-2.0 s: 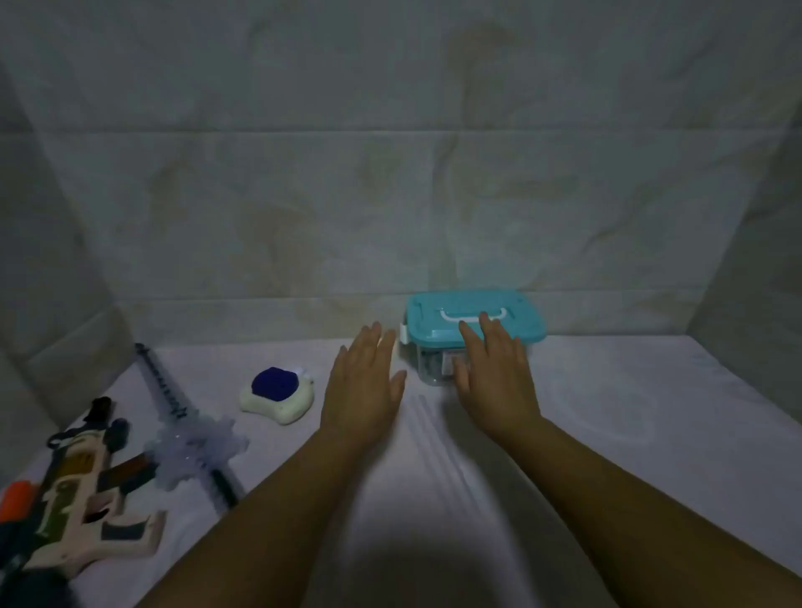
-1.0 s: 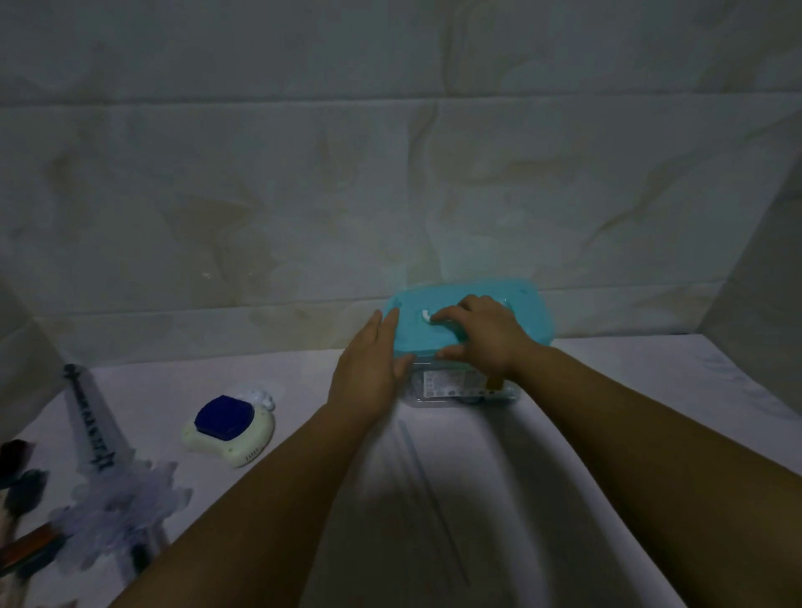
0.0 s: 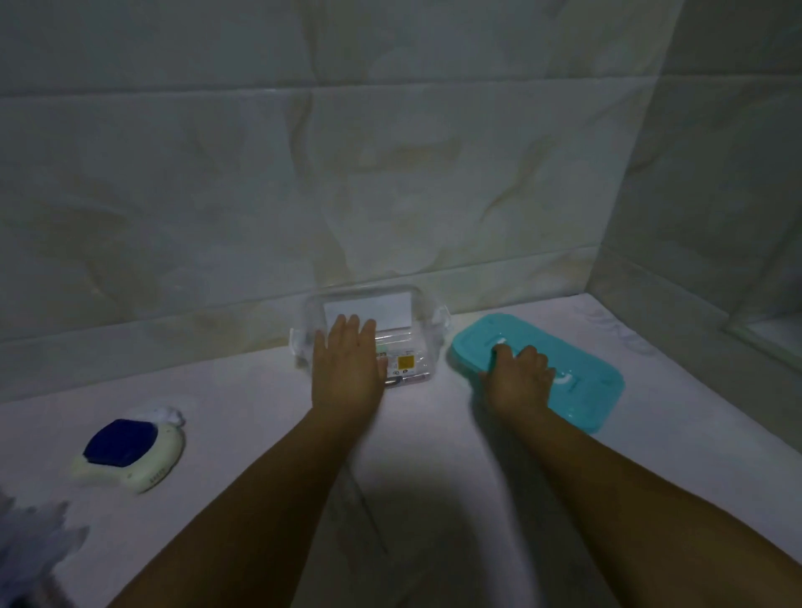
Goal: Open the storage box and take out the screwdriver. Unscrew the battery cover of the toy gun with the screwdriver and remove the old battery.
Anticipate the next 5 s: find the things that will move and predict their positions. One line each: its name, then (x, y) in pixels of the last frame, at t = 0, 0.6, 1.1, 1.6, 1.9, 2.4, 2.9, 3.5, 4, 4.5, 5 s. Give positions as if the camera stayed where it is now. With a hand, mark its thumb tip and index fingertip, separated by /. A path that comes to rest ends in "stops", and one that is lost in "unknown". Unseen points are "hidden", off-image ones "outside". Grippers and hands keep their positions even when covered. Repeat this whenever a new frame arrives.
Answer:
small clear case with green cap: hidden (355, 363) (355, 363) (355, 363) (372, 364) (351, 311) (418, 397) (426, 391) stops
small black screwdriver: hidden (330, 363) (330, 363) (333, 343) (363, 349) (374, 292) (436, 370) (389, 438) (412, 447) stops
left hand: (382, 348)/(368, 310) (372, 397)/(370, 385) (374, 397)/(370, 389) (372, 389)/(367, 385) (371, 382)/(369, 373) (367, 366)/(366, 360) (322, 415)/(319, 376) (332, 479)/(330, 433) (242, 553)/(229, 510) outside outside
right hand: (486, 371)/(502, 348) (390, 335)/(377, 329) (342, 344)/(343, 342) (340, 347)/(348, 342) (364, 368)/(372, 362) (361, 315)/(370, 306) (420, 398)/(431, 384) (390, 445)/(388, 426) (220, 549)/(227, 499) outside outside

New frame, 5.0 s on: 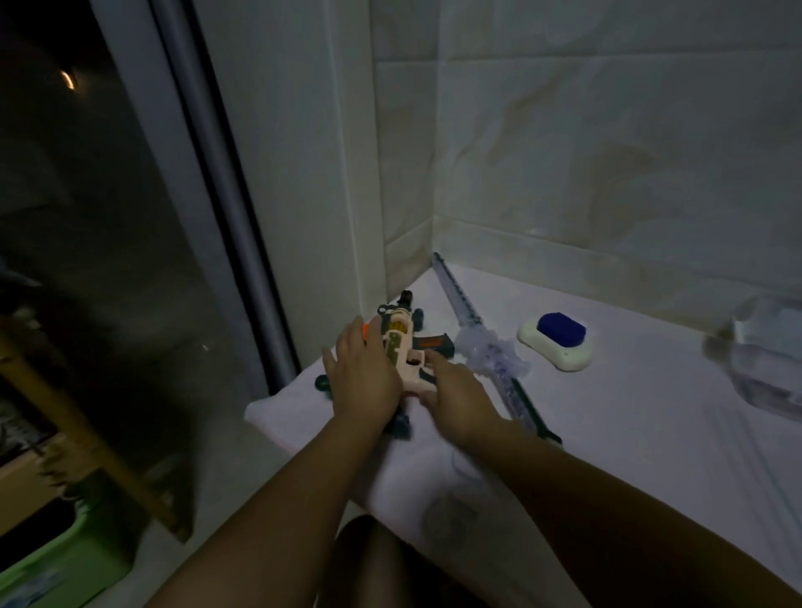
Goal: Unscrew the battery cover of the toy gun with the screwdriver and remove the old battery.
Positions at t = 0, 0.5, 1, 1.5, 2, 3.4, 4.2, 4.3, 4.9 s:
small black screwdriver: outside outside outside outside outside (727, 451) (741, 455) (740, 457) (712, 459)
green and beige toy gun: (396, 357) (448, 292) (594, 345) (608, 389) (609, 361) (588, 345) (593, 345) (592, 346) (595, 340)
beige and green battery cover: (426, 376) (528, 387) (676, 403) (685, 435) (664, 435) (641, 426) (649, 426) (645, 424) (639, 421)
left hand: (384, 356)/(375, 316) (516, 368)/(514, 363) (706, 446)/(695, 470) (702, 446)/(711, 447) (708, 420)/(676, 396) (664, 402)/(654, 392) (654, 386)/(669, 383) (648, 382)/(667, 384) (645, 381)/(664, 384)
right hand: (413, 384)/(416, 351) (502, 345)/(500, 322) (649, 402)/(654, 389) (671, 440)/(694, 416) outside (745, 451)/(755, 434) (730, 443)/(721, 455) (728, 442)/(714, 456) (718, 443)/(697, 452)

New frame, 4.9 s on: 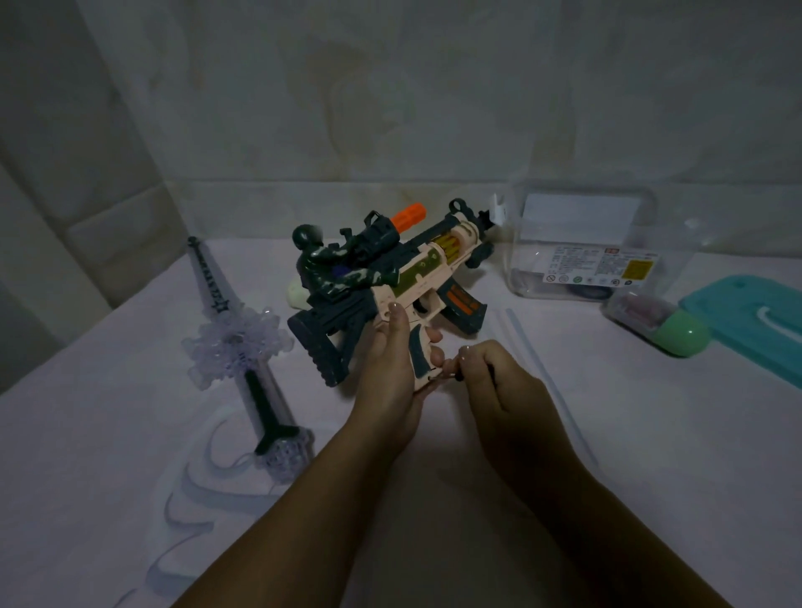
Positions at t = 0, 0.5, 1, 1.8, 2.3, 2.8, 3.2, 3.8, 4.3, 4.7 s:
green and beige toy gun: (393, 282) (389, 282) (375, 282) (381, 281) stops
left hand: (400, 307)/(425, 304) (397, 307)/(421, 302) (388, 305)/(408, 300) (392, 304)/(413, 298) stops
right hand: (457, 353)/(445, 371) (464, 355)/(456, 359) (463, 358)/(446, 366) (457, 367)/(455, 367) (472, 353)/(458, 354) (464, 351)/(456, 352) (461, 351)/(451, 354) (473, 348)/(456, 359) (467, 355)/(454, 347) (460, 351)/(452, 358)

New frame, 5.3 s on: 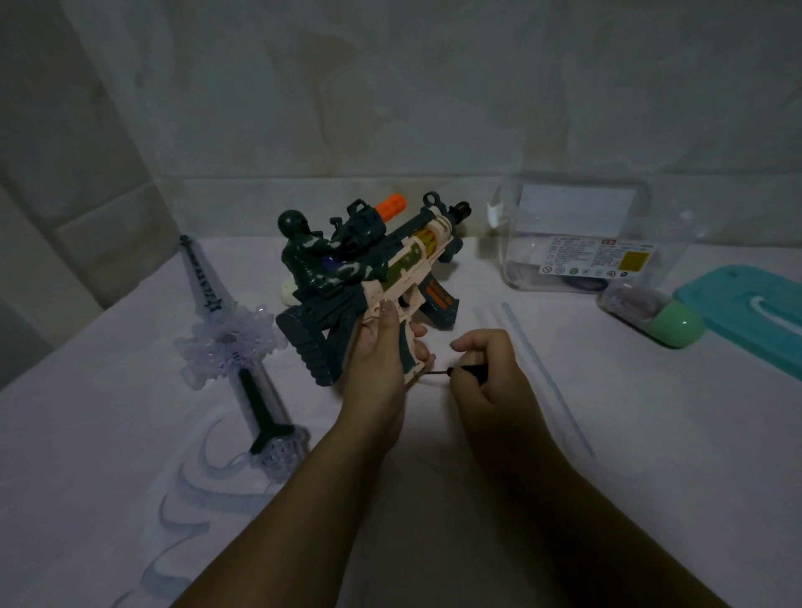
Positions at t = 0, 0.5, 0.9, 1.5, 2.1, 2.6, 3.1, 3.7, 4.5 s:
small black screwdriver: (456, 371) (457, 370) (458, 376) (456, 361) (453, 370) (505, 360) (473, 365) (571, 338) (573, 344)
green and beige toy gun: (377, 277) (378, 276) (377, 277) (375, 273) (370, 269) (467, 315) (408, 301) (335, 284) (362, 274)
beige and green battery cover: (409, 351) (409, 351) (409, 351) (405, 349) (398, 349) hidden hidden (359, 350) (384, 355)
left hand: (390, 301)/(413, 295) (392, 301)/(413, 296) (391, 301)/(411, 297) (385, 299)/(404, 294) (389, 299)/(406, 295) (442, 341)/(433, 316) unknown
right hand: (451, 362)/(446, 352) (454, 351)/(451, 357) (464, 353)/(454, 350) (451, 364)/(441, 360) (464, 369)/(445, 364) (489, 356)/(482, 357) (486, 365)/(468, 362) (558, 334)/(560, 314) (392, 351)/(389, 358)

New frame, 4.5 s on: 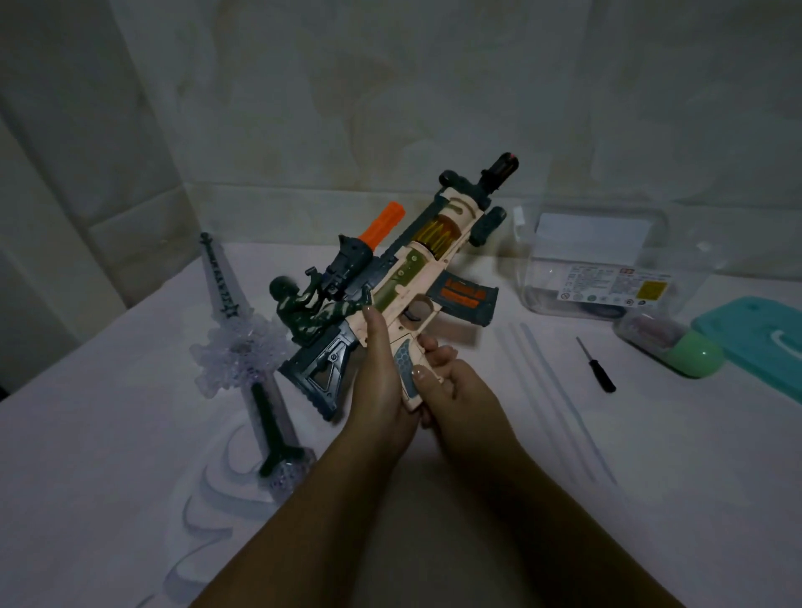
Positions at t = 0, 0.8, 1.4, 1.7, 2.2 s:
green and beige toy gun: (391, 288) (361, 307) (381, 304) stops
beige and green battery cover: (412, 370) (502, 369) (518, 377) (527, 381) (541, 388)
left hand: (371, 307)/(430, 338) (357, 307)/(397, 311) (377, 302)/(416, 305) (386, 301)/(424, 306) (379, 304)/(415, 311)
right hand: (417, 366)/(413, 373) (510, 355)/(511, 354) (406, 367)/(409, 367) (399, 371)/(401, 362) (404, 380)/(404, 377)

